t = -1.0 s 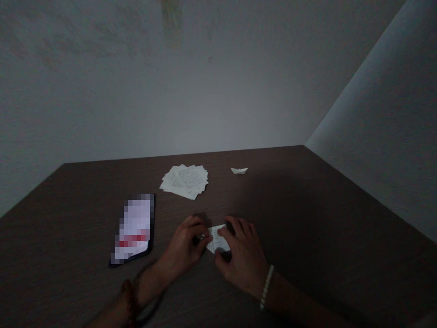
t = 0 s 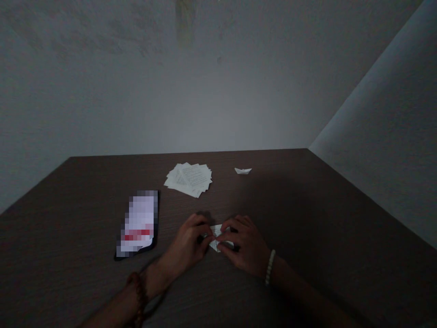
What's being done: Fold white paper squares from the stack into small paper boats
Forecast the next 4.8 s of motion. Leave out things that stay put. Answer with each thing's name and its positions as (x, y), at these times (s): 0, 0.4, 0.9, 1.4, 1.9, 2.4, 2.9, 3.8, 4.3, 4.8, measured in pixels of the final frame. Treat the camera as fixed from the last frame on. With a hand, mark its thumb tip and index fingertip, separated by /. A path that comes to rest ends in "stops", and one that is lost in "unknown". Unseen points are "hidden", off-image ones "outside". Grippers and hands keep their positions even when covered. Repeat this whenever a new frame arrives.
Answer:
left hand: (213, 235)/(213, 241) (213, 236)/(214, 241) (214, 241)/(215, 242) (218, 254)/(216, 241) (210, 240)/(214, 243) (209, 239)/(211, 232) (201, 230)/(208, 233) (202, 231)/(207, 232) (200, 230)/(204, 230) (204, 251)/(213, 254)
right hand: (219, 246)/(217, 242) (221, 247)/(214, 239) (220, 245)/(215, 237) (224, 242)/(214, 237) (217, 246)/(215, 238) (218, 251)/(215, 239) (216, 248)/(215, 240) (219, 247)/(204, 241) (226, 246)/(216, 257) (227, 252)/(217, 256)

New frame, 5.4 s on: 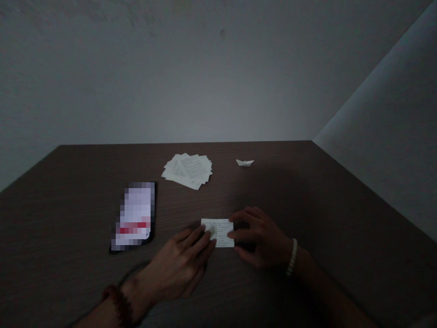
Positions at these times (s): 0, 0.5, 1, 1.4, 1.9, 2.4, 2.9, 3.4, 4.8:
left hand: (203, 261)/(216, 246) (204, 259)/(218, 248) (204, 259)/(221, 246) (205, 260)/(224, 243) (205, 258)/(222, 243) (205, 260)/(220, 247) (206, 264)/(221, 254) stops
right hand: (238, 246)/(229, 240) (236, 239)/(227, 239) (233, 235)/(228, 237) (235, 235)/(229, 240) (231, 233)/(224, 230) (224, 235)/(223, 228) (225, 236)/(222, 227) (225, 233)/(222, 227) (223, 230)/(225, 227)

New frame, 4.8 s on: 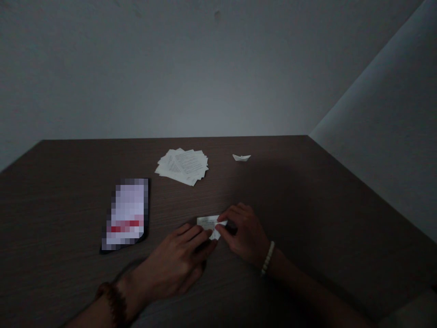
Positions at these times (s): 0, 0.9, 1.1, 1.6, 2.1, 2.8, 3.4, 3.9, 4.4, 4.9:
left hand: (200, 259)/(218, 247) (198, 258)/(220, 246) (198, 257)/(220, 245) (199, 257)/(218, 247) (199, 254)/(219, 247) (204, 254)/(216, 249) (202, 251)/(214, 246) (202, 229)/(205, 219) (203, 231)/(207, 220) (203, 232)/(207, 222)
right hand: (218, 227)/(220, 224) (232, 241)/(220, 241) (232, 244)/(218, 242) (235, 231)/(226, 229) (228, 227)/(224, 225) (223, 233)/(216, 234) (214, 240)/(214, 231) (212, 240)/(213, 233) (214, 236)/(214, 218) (214, 235)/(216, 222)

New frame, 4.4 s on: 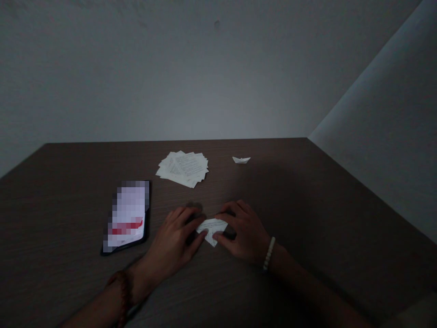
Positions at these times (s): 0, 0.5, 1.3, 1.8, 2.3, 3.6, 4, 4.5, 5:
left hand: (204, 233)/(207, 221) (204, 233)/(208, 223) (203, 233)/(209, 222) (200, 230)/(200, 233) (204, 232)/(207, 230) (209, 231)/(211, 235) stops
right hand: (215, 237)/(215, 219) (215, 237)/(216, 223) (215, 236)/(215, 220) (215, 236)/(217, 224) (217, 229)/(215, 225) (225, 228)/(221, 230) (229, 234)/(221, 232) (222, 235)/(221, 233) (221, 234)/(216, 232)

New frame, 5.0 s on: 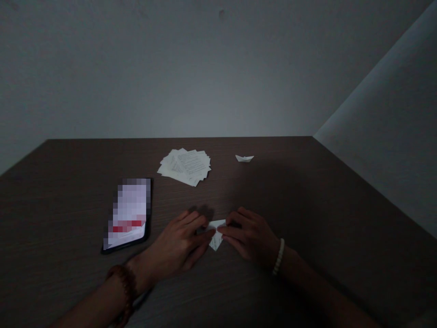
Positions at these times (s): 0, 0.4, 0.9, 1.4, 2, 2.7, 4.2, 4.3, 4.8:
left hand: (207, 240)/(216, 236) (207, 240)/(216, 236) (208, 240)/(218, 235) (199, 239)/(207, 236) (196, 242)/(202, 241) (196, 241)/(200, 243) (203, 239)/(205, 236) (202, 239)/(205, 235) (202, 238)/(201, 239)
right hand: (224, 235)/(219, 233) (233, 234)/(227, 232) (226, 231)/(229, 230) (226, 230)/(225, 231) (227, 232)/(220, 230) (232, 235)/(215, 229) (223, 236)/(226, 230) (223, 235)/(226, 231) (224, 232)/(225, 239)

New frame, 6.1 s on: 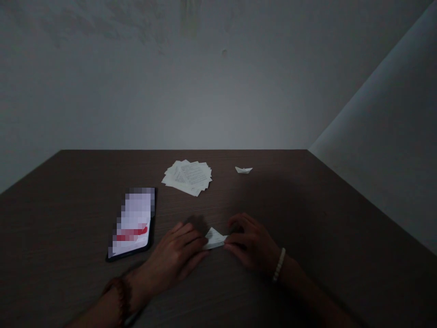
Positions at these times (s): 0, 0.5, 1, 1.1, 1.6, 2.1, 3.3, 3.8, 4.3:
left hand: (205, 250)/(209, 247) (206, 240)/(207, 244) (206, 239)/(210, 243) (206, 239)/(210, 244) (206, 239)/(210, 244) (205, 239)/(210, 244) (199, 232)/(205, 235) (201, 252)/(214, 247) (190, 242)/(195, 245)
right hand: (227, 246)/(227, 246) (223, 239)/(226, 240) (221, 238)/(225, 238) (222, 238)/(225, 238) (222, 237)/(224, 234) (221, 243)/(213, 247) (231, 256)/(214, 248) stops

